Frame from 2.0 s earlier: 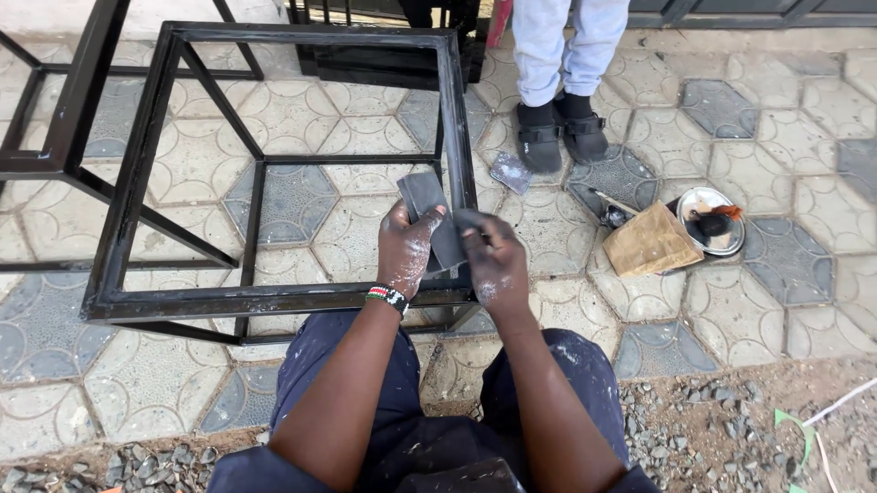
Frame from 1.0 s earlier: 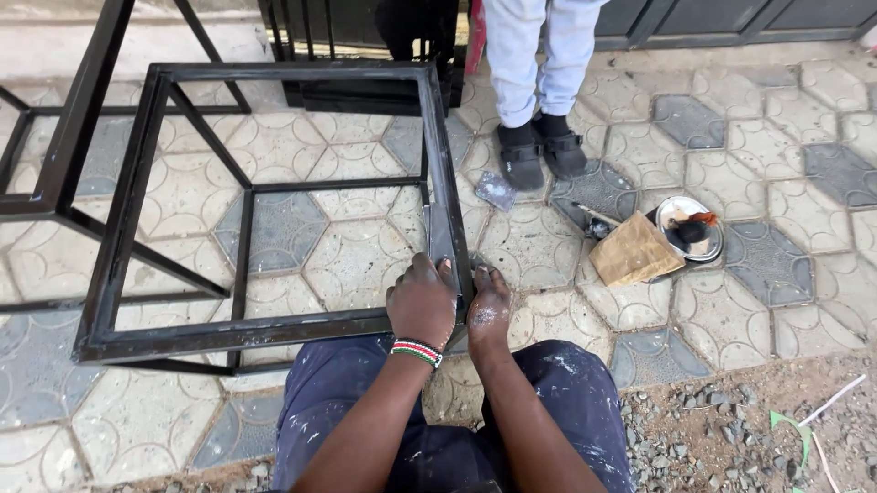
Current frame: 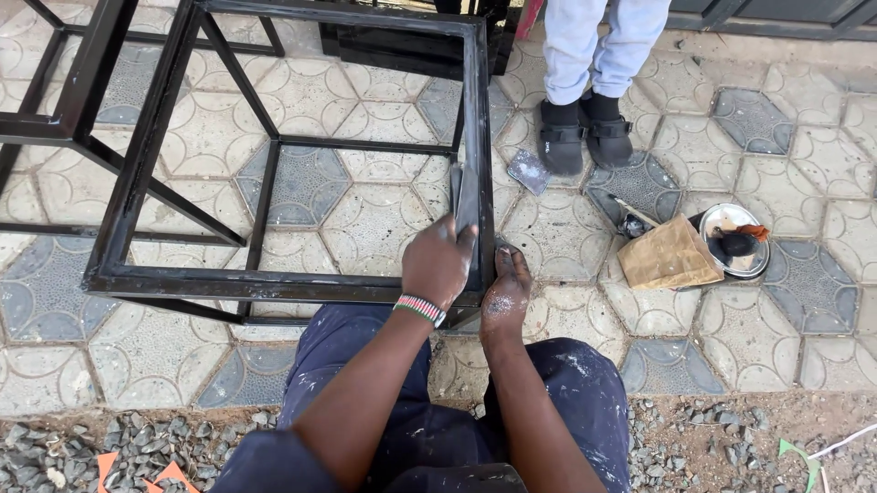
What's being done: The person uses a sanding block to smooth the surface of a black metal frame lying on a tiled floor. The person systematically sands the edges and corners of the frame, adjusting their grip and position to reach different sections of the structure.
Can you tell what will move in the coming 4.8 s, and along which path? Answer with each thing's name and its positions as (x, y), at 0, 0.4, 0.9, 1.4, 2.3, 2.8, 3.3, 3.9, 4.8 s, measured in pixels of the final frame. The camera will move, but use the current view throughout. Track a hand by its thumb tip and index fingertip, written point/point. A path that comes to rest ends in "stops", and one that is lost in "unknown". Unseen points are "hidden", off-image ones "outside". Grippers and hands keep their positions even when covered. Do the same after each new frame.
folded grey sandpaper sheet: (465, 200) (469, 203) (469, 152) (464, 129) (459, 207) (466, 180) (462, 184) (467, 175) (462, 176)
left hand: (477, 230)/(463, 238) (474, 227)/(468, 239) (473, 180)/(464, 180) (477, 156)/(464, 161) (469, 239)/(452, 254) (475, 215)/(457, 214) (471, 224)/(459, 230) (474, 214)/(463, 220) (473, 214)/(459, 218)
right hand: (504, 245)/(511, 240) (514, 250)/(509, 243) (503, 241)/(511, 241) (507, 244)/(502, 239) (505, 242)/(499, 235) stops

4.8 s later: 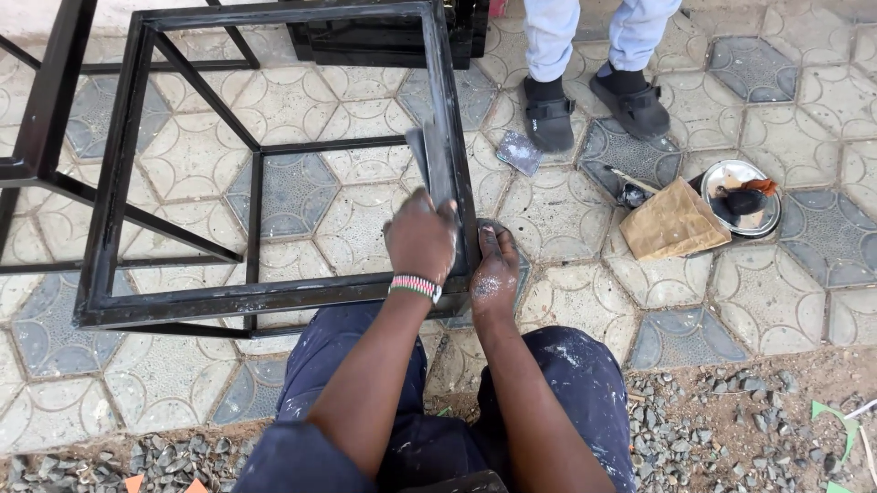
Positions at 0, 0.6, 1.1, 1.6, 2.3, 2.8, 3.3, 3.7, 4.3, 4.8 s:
folded grey sandpaper sheet: (433, 164) (432, 184) (387, 172) (391, 170) (350, 164) (333, 167) (355, 167) (389, 168) (553, 169) (484, 212)
black metal cube frame: (282, 167) (280, 172) (268, 164) (272, 175) (272, 175) (272, 175) (272, 175) (272, 175) (272, 175) (280, 205)
small dark sandpaper piece: (489, 225) (486, 227) (491, 215) hidden hidden hidden hidden (510, 248) hidden hidden
left hand: (448, 202)/(437, 208) (442, 222)/(431, 228) (403, 208)/(401, 221) (409, 203)/(408, 217) (369, 188)/(379, 196) (355, 189)/(362, 184) (369, 189)/(380, 194) (400, 199)/(409, 211) (403, 200)/(417, 196) (402, 216)/(409, 225)
right hand: (484, 221)/(476, 219) (488, 226)/(480, 221) (469, 239)/(481, 224) (429, 114)/(446, 78) (427, 273)/(430, 232) (415, 187)/(417, 150) (415, 299)/(422, 280) (510, 230)/(506, 251) (572, 144)/(544, 146) (464, 231)/(485, 214)

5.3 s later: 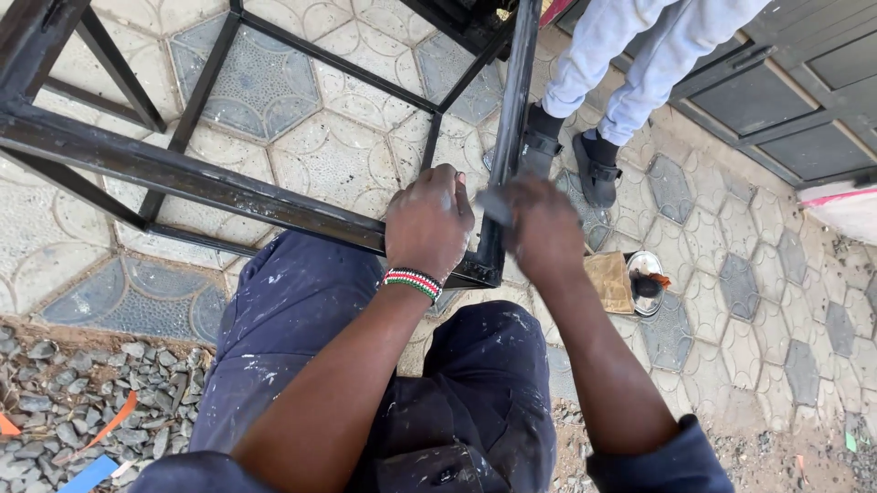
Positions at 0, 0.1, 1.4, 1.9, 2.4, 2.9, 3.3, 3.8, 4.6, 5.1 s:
folded grey sandpaper sheet: (496, 207) (487, 233) (463, 226) (475, 203) (485, 248) (483, 252) (479, 238) (492, 194) (503, 94) (492, 141)
black metal cube frame: (295, 103) (290, 99) (309, 69) (305, 66) (305, 100) (311, 131) (307, 116) (310, 126) (311, 121) (309, 129)
left hand: (455, 186)/(454, 187) (454, 182)/(453, 182) (453, 178)/(449, 154) (444, 170)/(450, 165) (423, 215)/(413, 216) (438, 225)/(416, 242) (439, 221)/(416, 240) (434, 219)/(416, 239) (431, 221)/(416, 248) (426, 220)/(415, 244)
right hand: (507, 220)/(505, 199) (501, 253)/(493, 223) (477, 263)/(484, 225) (481, 232)/(487, 201) (486, 273)/(495, 226) (490, 281)/(492, 235) (467, 265)/(485, 241) (477, 220)/(495, 185) (506, 123)/(517, 80) (489, 165)/(507, 119)

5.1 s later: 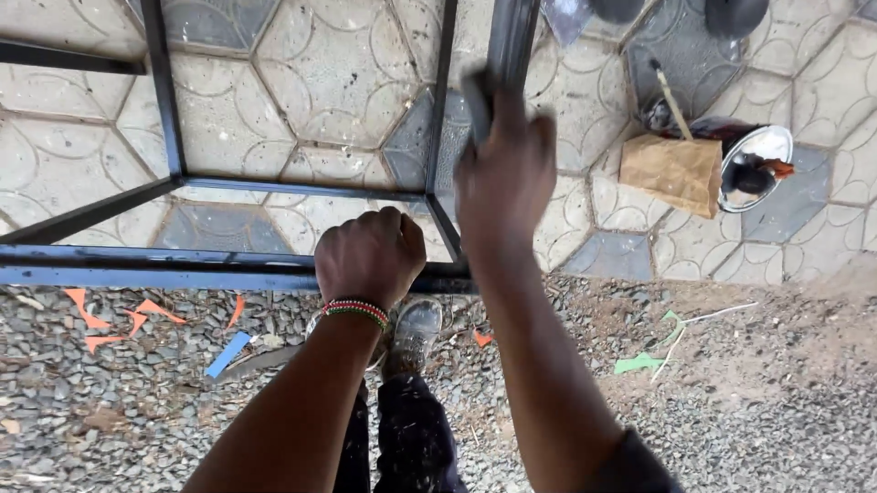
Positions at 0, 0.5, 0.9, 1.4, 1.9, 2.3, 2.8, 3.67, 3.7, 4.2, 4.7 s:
folded grey sandpaper sheet: (478, 104) (515, 267) (518, 236) (524, 255) (559, 256) (475, 159) (459, 143) (467, 71) (462, 96) (468, 100) (465, 126)
black metal cube frame: (247, 123) (242, 85) (268, 42) (287, 40) outside outside outside outside outside outside outside
left hand: (401, 221)/(394, 245) (401, 223)/(394, 244) (431, 214)/(397, 250) (482, 114)/(463, 126) (482, 127)/(466, 166) (459, 52)/(465, 83) (480, 119)/(450, 117) (485, 72)/(476, 91) (485, 85)/(477, 108) (490, 97)/(488, 104) (486, 121)/(473, 158)
right hand: (478, 133)/(495, 72) (513, 274)/(525, 254) (509, 243)/(521, 226) (505, 262)/(518, 247) (508, 259)/(569, 248) (444, 160)/(505, 139) (519, 177)/(513, 161) (531, 170)/(509, 176) (530, 169)/(509, 176) (523, 174)/(500, 190) (523, 174)/(502, 183)

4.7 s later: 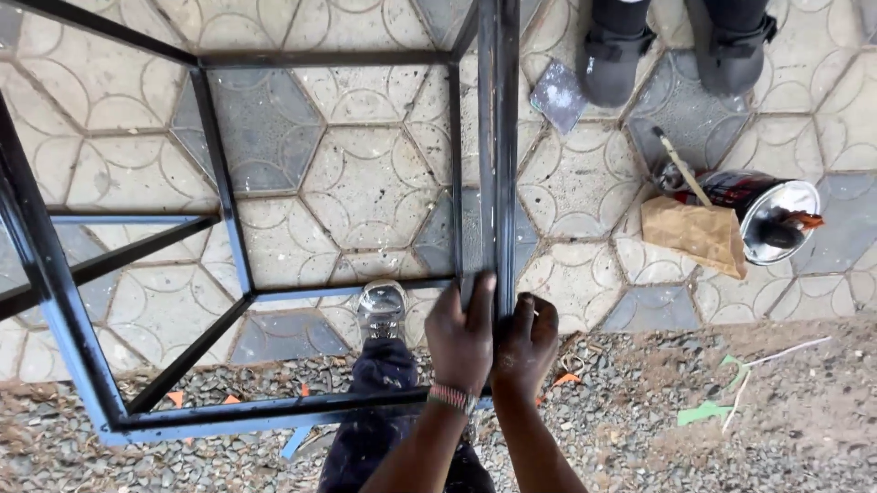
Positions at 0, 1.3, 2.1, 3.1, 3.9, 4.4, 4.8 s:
folded grey sandpaper sheet: (473, 285) (439, 229) (396, 228) (353, 277) (410, 365) (425, 358) (472, 325)
black metal cube frame: (281, 205) (271, 212) (252, 195) (252, 195) (295, 269) (305, 258) (313, 251)
small dark sandpaper piece: (526, 300) hidden hidden hidden hidden hidden (525, 326)
left hand: (489, 282)/(483, 307) (446, 208)/(446, 215) (385, 197)/(384, 214) (351, 247)/(348, 268) (409, 319)/(408, 345) (441, 324)/(426, 339) (489, 298)/(470, 311)
right hand: (531, 302)/(516, 303) (517, 303)/(503, 293) (433, 103)/outside (419, 279)/(437, 221) (494, 349)/(527, 320) (548, 256)/(529, 251) (538, 320)/(514, 318)

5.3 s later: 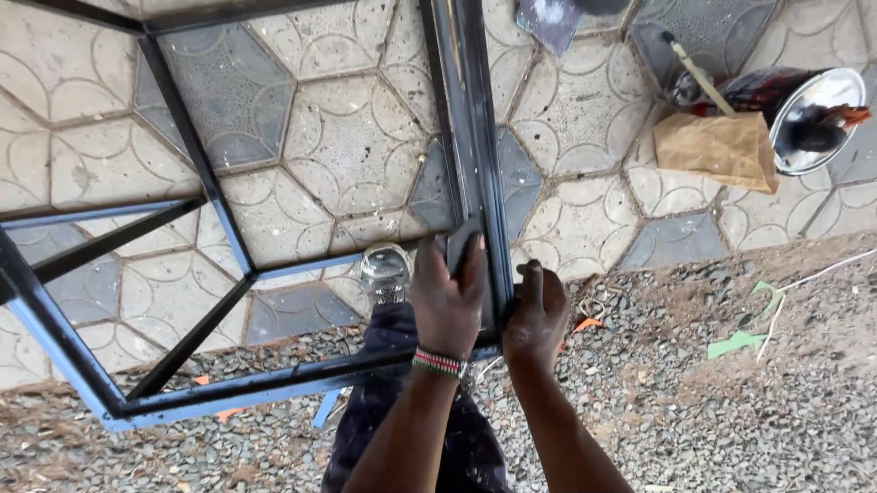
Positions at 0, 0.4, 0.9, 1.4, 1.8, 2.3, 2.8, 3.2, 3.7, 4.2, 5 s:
folded grey sandpaper sheet: (466, 253) (454, 201) (450, 161) (373, 58) (368, 283) (573, 364) (543, 358) (509, 334) (471, 394) (412, 442) (410, 346)
black metal cube frame: (274, 185) (271, 189) (282, 180) (288, 183) (300, 216) (294, 233) (292, 238) (281, 248) (274, 266) (292, 272) (191, 361)
left hand: (478, 244)/(454, 246) (470, 190)/(445, 186) (469, 157)/(441, 151) (397, 35)/(377, 42) (348, 259)/(340, 281) (496, 335)/(482, 334) (492, 340)/(476, 340) (326, 314)/(335, 315) (314, 315)/(313, 339) (319, 316)/(313, 337) (269, 346)/(293, 338)
right hand: (533, 263)/(511, 271) (532, 269)/(512, 274) (535, 266)/(515, 272) (540, 268)/(511, 283) (480, 335)/(520, 279) (557, 408)/(554, 383) (544, 387)/(552, 349) (506, 346)/(518, 340) (461, 370)/(472, 367) (399, 421)/(413, 411) (403, 352)/(434, 348)

